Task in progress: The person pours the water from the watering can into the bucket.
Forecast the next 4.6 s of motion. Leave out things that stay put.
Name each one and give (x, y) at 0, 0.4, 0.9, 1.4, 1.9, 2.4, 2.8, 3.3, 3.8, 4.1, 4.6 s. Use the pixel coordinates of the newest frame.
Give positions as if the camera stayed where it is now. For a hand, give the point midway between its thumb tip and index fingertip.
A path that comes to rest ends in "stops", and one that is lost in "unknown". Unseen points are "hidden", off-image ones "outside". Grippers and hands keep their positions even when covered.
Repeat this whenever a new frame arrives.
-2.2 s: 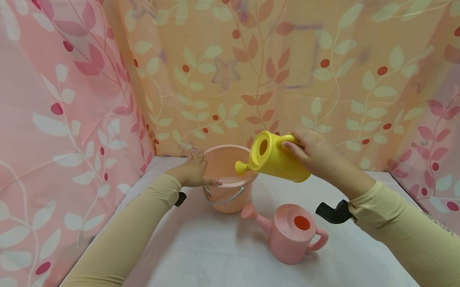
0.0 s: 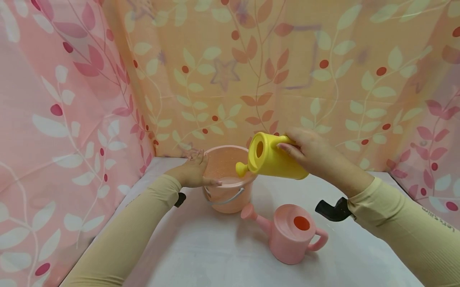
yellow watering can: (277, 157) (276, 157) (273, 157) (273, 158) (273, 157) (270, 156) (267, 157) (266, 157) (268, 157) (270, 155) (286, 153)
right hand: (280, 149) (279, 149) (276, 150) (274, 152) (274, 152) (272, 154) (269, 157) (268, 159) (271, 160) (272, 155) (292, 150)

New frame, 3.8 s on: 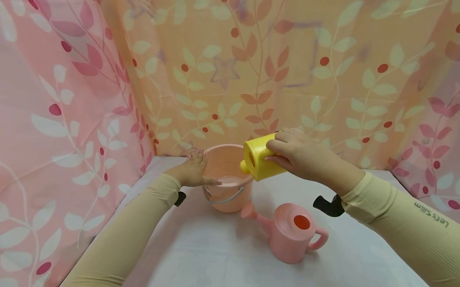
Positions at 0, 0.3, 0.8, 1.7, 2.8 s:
yellow watering can: (267, 156) (269, 154) (285, 152) (327, 164) hidden
right hand: (270, 159) (271, 155) (291, 149) (346, 151) unknown

